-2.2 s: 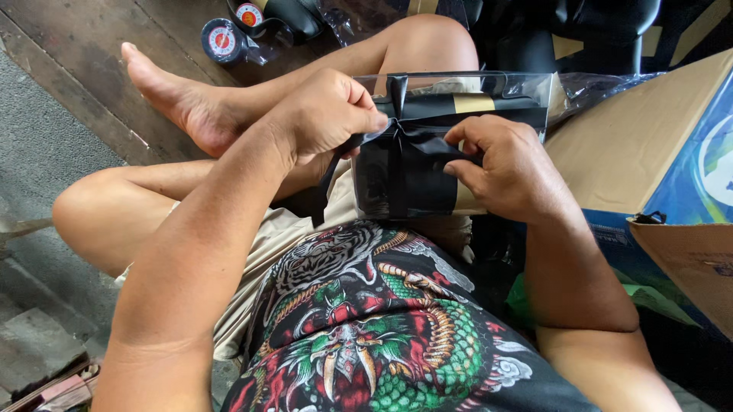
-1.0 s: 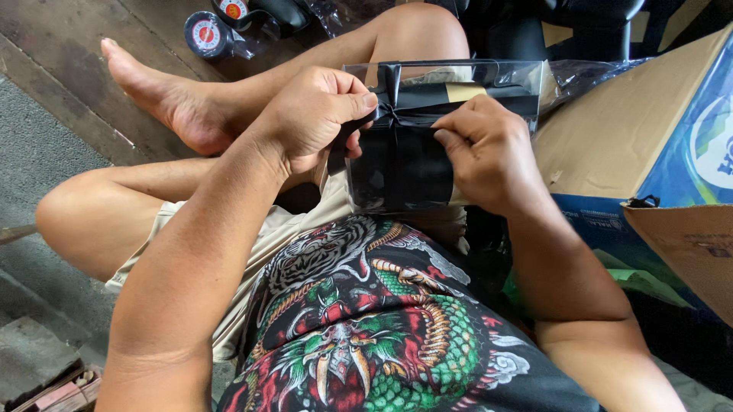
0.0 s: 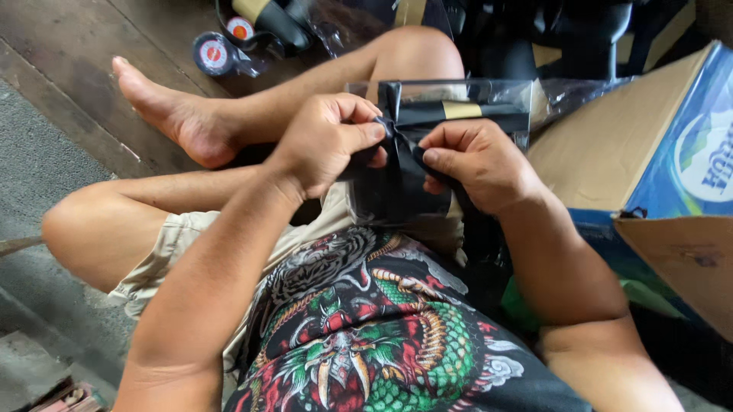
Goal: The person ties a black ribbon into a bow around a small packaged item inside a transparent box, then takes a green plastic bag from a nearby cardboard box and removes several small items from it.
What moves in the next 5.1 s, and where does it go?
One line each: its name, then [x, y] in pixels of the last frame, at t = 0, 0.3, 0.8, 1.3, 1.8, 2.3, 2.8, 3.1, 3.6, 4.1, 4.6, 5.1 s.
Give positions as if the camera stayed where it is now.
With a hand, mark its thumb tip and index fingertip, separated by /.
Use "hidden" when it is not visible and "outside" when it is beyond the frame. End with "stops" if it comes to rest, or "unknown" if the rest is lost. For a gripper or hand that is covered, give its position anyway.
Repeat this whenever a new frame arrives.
black satin ribbon: [397, 133] [414, 143] [416, 134] [419, 125] [409, 122] [407, 118] [398, 119] [396, 118] [400, 117] stops
transparent box with black pouch: [438, 150] [451, 149] [436, 160] [433, 157] [442, 164] [442, 161] [442, 165] [445, 165] [443, 158] [434, 159] stops
left hand: [386, 130]/[384, 130] [406, 127]/[404, 130] [410, 134]/[407, 131] [407, 120]/[414, 118] [403, 129]/[416, 117] [407, 127]/[415, 116] [397, 138]/[414, 123] [399, 135]/[412, 121] [400, 127]/[403, 123] [404, 117]/[406, 110] [405, 110]/[394, 110] [398, 107]/[389, 108]
right hand: [424, 157]/[418, 155] [428, 152]/[423, 154] [431, 138]/[427, 141] [432, 126]/[427, 125] [419, 132]/[418, 129] [413, 127]/[412, 123] [402, 123]/[401, 112] [404, 126]/[400, 110] [420, 138]/[397, 124] [414, 111]/[394, 109] [412, 107]/[399, 109] [403, 133]/[401, 115]

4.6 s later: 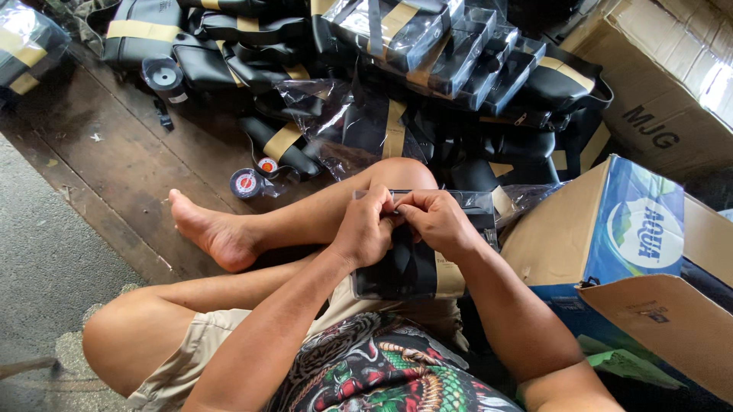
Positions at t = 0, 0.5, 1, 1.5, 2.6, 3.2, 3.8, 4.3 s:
left hand: [398, 210]/[389, 210] [392, 209]/[385, 209] [381, 220]/[373, 224] [384, 228]/[377, 222] [407, 218]/[401, 226] [403, 209]/[393, 221] [399, 222]/[387, 210] [370, 213]/[378, 212]
right hand: [402, 208]/[393, 210] [398, 227]/[395, 214] [412, 215]/[403, 213] [400, 224]/[399, 225] [407, 220]/[391, 212] [400, 214]/[399, 210] [399, 216]/[401, 217] [418, 212]/[416, 218]

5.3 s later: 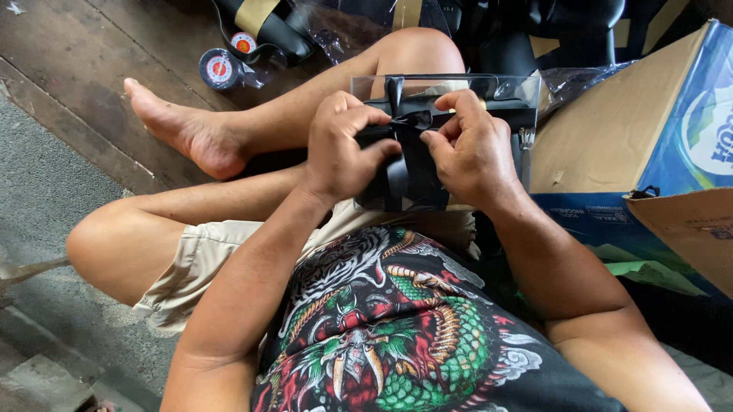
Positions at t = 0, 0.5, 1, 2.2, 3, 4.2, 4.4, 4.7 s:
black satin ribbon: [399, 121] [398, 121] [399, 118] [410, 108] [398, 110] stops
left hand: [400, 142]/[388, 120] [391, 152]/[365, 92] [389, 127]/[374, 100] [402, 105]/[404, 106] [375, 117]/[376, 115] [377, 119]/[374, 123] stops
right hand: [430, 136]/[436, 106] [433, 136]/[435, 106] [424, 121]/[420, 100] [430, 113]/[418, 102] [422, 116]/[413, 101] [413, 114]/[412, 109] stops

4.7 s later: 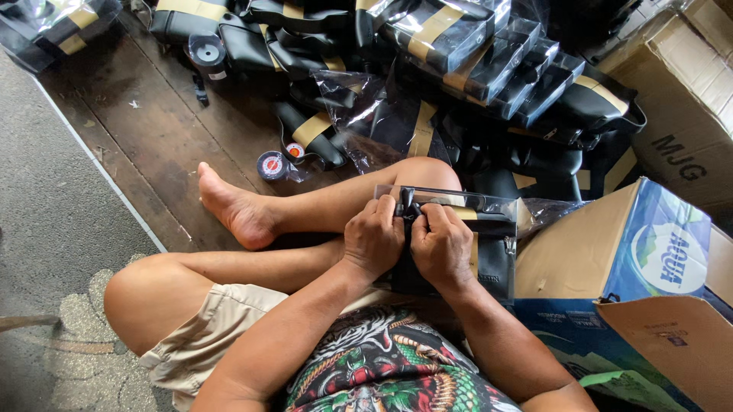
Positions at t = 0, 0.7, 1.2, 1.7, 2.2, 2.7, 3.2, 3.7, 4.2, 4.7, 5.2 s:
left hand: [394, 214]/[389, 217] [395, 214]/[387, 220] [393, 217]/[385, 223] [391, 218]/[384, 223] [391, 217]/[381, 223] [386, 216]/[379, 223] [391, 221]/[374, 203] [389, 221]/[368, 189] [356, 214]/[356, 207] [387, 236]/[378, 226] [397, 222]/[388, 229]
right hand: [424, 213]/[422, 212] [424, 216]/[427, 216] [425, 219]/[429, 221] [424, 217]/[430, 223] [428, 217]/[435, 228] [431, 217]/[434, 223] [431, 233]/[442, 223] [428, 249]/[440, 233] [491, 234]/[507, 229] [500, 227]/[502, 222] [446, 219]/[442, 210]

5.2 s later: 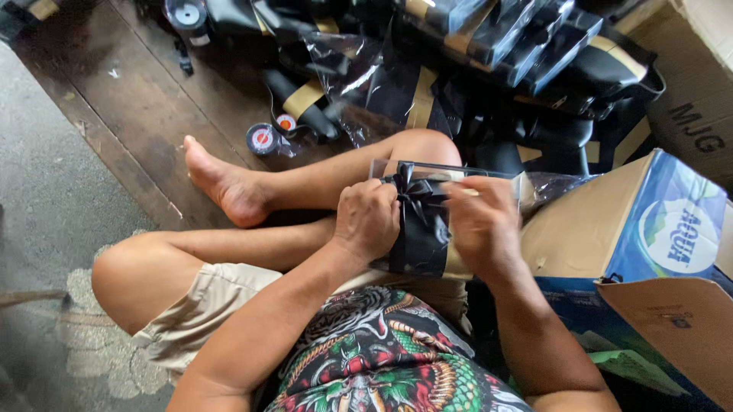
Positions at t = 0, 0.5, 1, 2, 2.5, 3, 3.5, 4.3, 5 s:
left hand: [397, 201]/[388, 208] [399, 200]/[402, 195] [392, 219]/[394, 217] [391, 211]/[381, 210] [386, 207]/[370, 210] [384, 203]/[377, 211] [388, 200]/[385, 199] [387, 186]/[372, 174] [382, 191]/[380, 180]
right hand: [449, 199]/[445, 189] [401, 196]/[401, 196] [402, 198]/[402, 198] [408, 198]/[412, 204] [407, 199]/[414, 206] [409, 197]/[411, 209] [408, 197]/[405, 206] [426, 206]/[435, 190] [425, 198]/[426, 191]

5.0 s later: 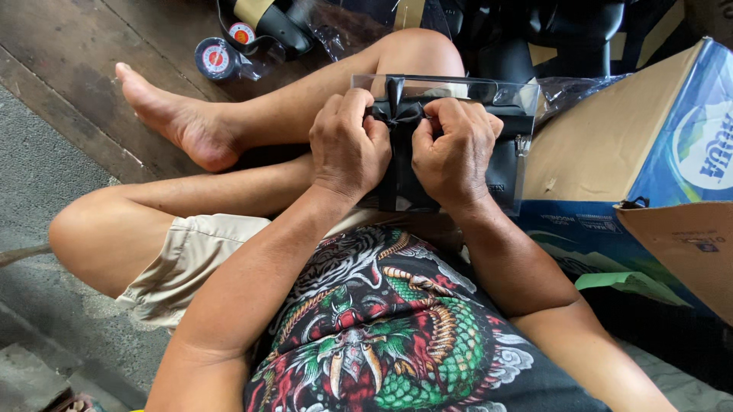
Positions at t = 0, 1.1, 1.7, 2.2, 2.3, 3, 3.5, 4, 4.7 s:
left hand: [372, 120]/[368, 106] [354, 120]/[379, 86] [353, 131]/[368, 98] [369, 125]/[374, 102] [370, 120]/[373, 104] [376, 109]/[381, 105] [369, 111]/[374, 103] [364, 109]/[371, 103] [371, 113]/[367, 123]

